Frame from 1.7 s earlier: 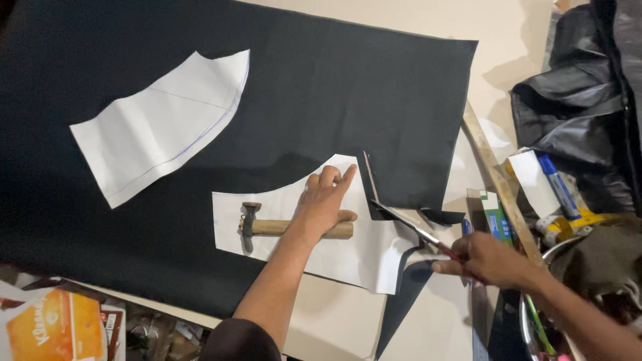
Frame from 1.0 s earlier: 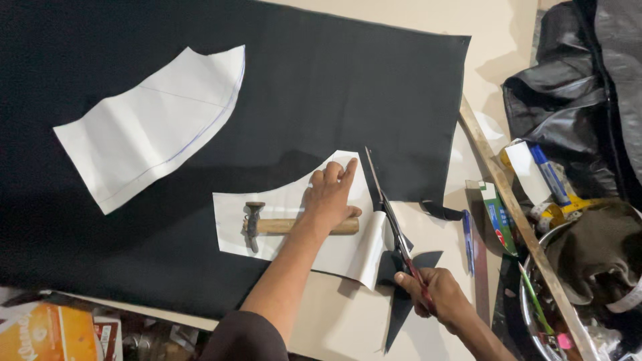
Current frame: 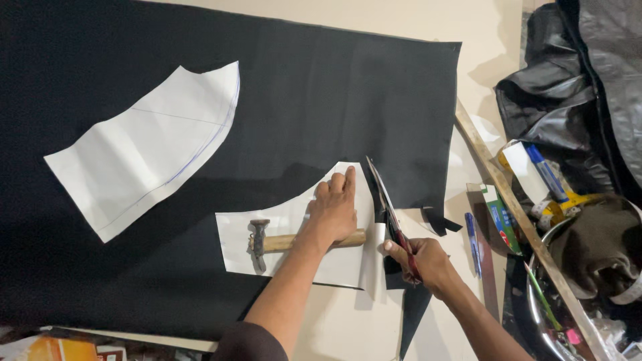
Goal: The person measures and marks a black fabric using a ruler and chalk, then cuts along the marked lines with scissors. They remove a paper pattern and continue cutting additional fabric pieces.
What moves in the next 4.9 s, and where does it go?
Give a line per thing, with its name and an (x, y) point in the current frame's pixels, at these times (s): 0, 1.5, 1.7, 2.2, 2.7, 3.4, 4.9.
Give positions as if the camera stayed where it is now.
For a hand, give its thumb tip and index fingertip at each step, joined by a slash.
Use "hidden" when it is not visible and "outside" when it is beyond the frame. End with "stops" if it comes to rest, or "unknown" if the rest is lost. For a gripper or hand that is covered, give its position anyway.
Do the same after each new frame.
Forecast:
red-handled scissors: (394, 225) (389, 213) (389, 211) (401, 206) (419, 167) (411, 162) (391, 170)
left hand: (354, 215)/(349, 167) (350, 217)/(354, 161) (350, 217)/(354, 161) (357, 222)/(352, 170) (354, 213)/(357, 177) (355, 223)/(360, 175) (354, 226)/(346, 178)
right hand: (386, 243)/(397, 264) (380, 228)/(393, 252) (380, 228)/(392, 251) (408, 223)/(421, 246) (437, 180)/(457, 181) (429, 177)/(444, 171) (409, 190)/(421, 185)

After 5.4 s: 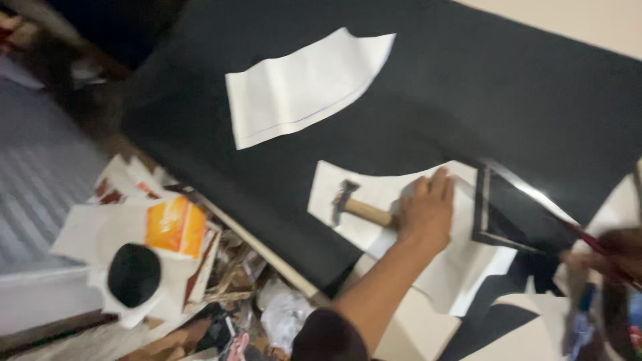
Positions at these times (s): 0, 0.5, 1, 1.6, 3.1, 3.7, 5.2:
red-handled scissors: (567, 223) (467, 342) outside (436, 323) (397, 295) (382, 281) (363, 282)
left hand: (441, 230)/(448, 179) (445, 231)/(460, 194) (422, 211)/(440, 180) (333, 302)/(326, 271) (315, 314)/(314, 299) (314, 309)/(311, 305) (257, 251)/(261, 246)
right hand: (548, 260)/(579, 266) outside outside (434, 346)/outside (390, 318)/(417, 323) (376, 305)/(405, 311) (361, 298)/(384, 320)

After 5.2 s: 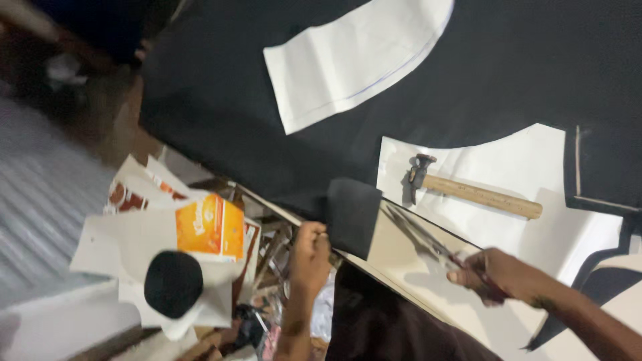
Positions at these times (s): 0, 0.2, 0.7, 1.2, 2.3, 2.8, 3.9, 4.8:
red-handled scissors: (446, 255) (424, 273) (365, 256) (365, 255) (372, 209) (381, 201) (606, 333) outside
large black fabric sheet: (381, 88) (381, 88) (381, 88) (381, 88) (381, 88) (389, 90) (402, 80) (402, 80)
left hand: (324, 236)/(326, 231) (289, 219)/(297, 215) (284, 207)/(289, 211) (288, 208)/(291, 211) (284, 208)/(289, 212) (291, 205)/(297, 207) (409, 217)/(409, 180) (534, 230)/(518, 192)
right hand: (450, 272)/(477, 292) (427, 284)/(443, 311) (350, 276)/(358, 301) (346, 273)/(354, 299) (352, 219)/(354, 241) (358, 214)/(366, 239) (577, 356)/outside outside

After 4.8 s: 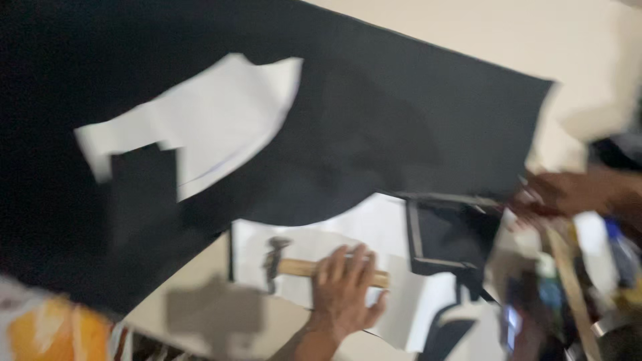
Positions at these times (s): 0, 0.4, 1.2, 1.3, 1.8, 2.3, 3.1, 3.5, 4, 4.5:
red-handled scissors: (487, 203) (492, 162) stops
small piece of chalk: hidden hidden hidden hidden (381, 197) (374, 196) (375, 196) (348, 206) (312, 206) (326, 208)
left hand: (386, 293)/(373, 256) (384, 295)/(373, 261) (399, 286)/(383, 246) (401, 284)/(385, 243) (414, 283)/(390, 235) (422, 278)/(394, 232) (425, 284)/(396, 232) (427, 281)/(397, 234) (428, 275)/(402, 233) (317, 255)/(289, 229)
right hand: (507, 223)/(518, 220) (574, 272)/(573, 251) outside outside/(554, 346) (389, 203)/(386, 194) (390, 202)/(377, 192) (387, 200)/(377, 191) (360, 211)/(352, 201) (330, 204)/(319, 193) (334, 210)/(326, 199)

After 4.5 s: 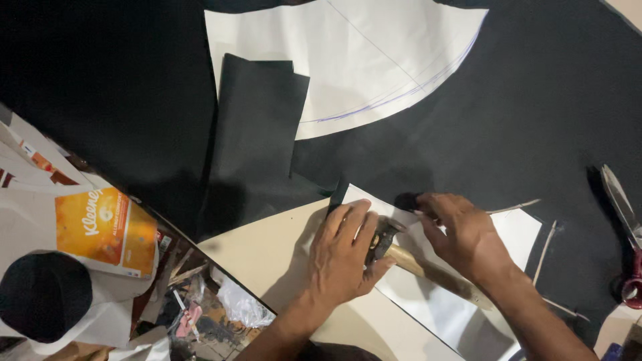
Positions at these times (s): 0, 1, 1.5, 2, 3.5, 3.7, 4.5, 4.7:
red-handled scissors: (629, 226) (629, 226) (629, 226) (629, 226) (641, 267) (580, 302) (323, 246) (326, 244)
large black fabric sheet: (386, 108) (386, 108) (386, 108) (386, 108) (378, 103) (386, 106) (360, 110) (362, 109)
small piece of chalk: (417, 213) (342, 187) (319, 172) outside hidden hidden hidden hidden
left hand: (394, 260)/(373, 216) (364, 254)/(356, 217) (355, 254)/(349, 221) (344, 255)/(351, 221) (251, 186)/(288, 162) (252, 176)/(288, 149) (240, 186)/(272, 155) (242, 187)/(273, 154)
right hand: (426, 220)/(423, 204) (366, 199)/(362, 186) (365, 178)/(367, 170) outside (594, 294)/(604, 288) (511, 312)/(518, 313) (305, 260)/(297, 286) (308, 259)/(301, 283)

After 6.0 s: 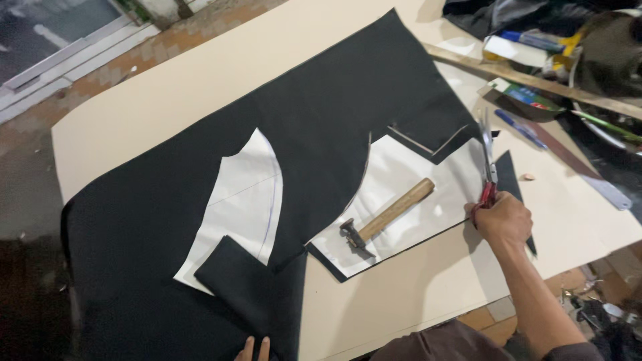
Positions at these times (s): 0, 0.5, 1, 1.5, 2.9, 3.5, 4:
red-handled scissors: (491, 176) (487, 154) (489, 208) (316, 311) (267, 286) (261, 285) (251, 280)
large black fabric sheet: (273, 211) (270, 212) (276, 209) (277, 206) (283, 219) (286, 221) (276, 222)
left hand: (271, 334)/(264, 332) (264, 352)/(260, 346) (244, 349)/(246, 337) (194, 299)/(202, 296) (188, 326)/(197, 335) (187, 328)/(177, 345) (171, 289)/(174, 281)
right hand: (468, 207)/(491, 206) (470, 192)/(487, 193) (453, 237)/(471, 262) (326, 328)/(328, 360) (262, 294)/(252, 321) (258, 293)/(241, 320) (245, 286)/(231, 311)

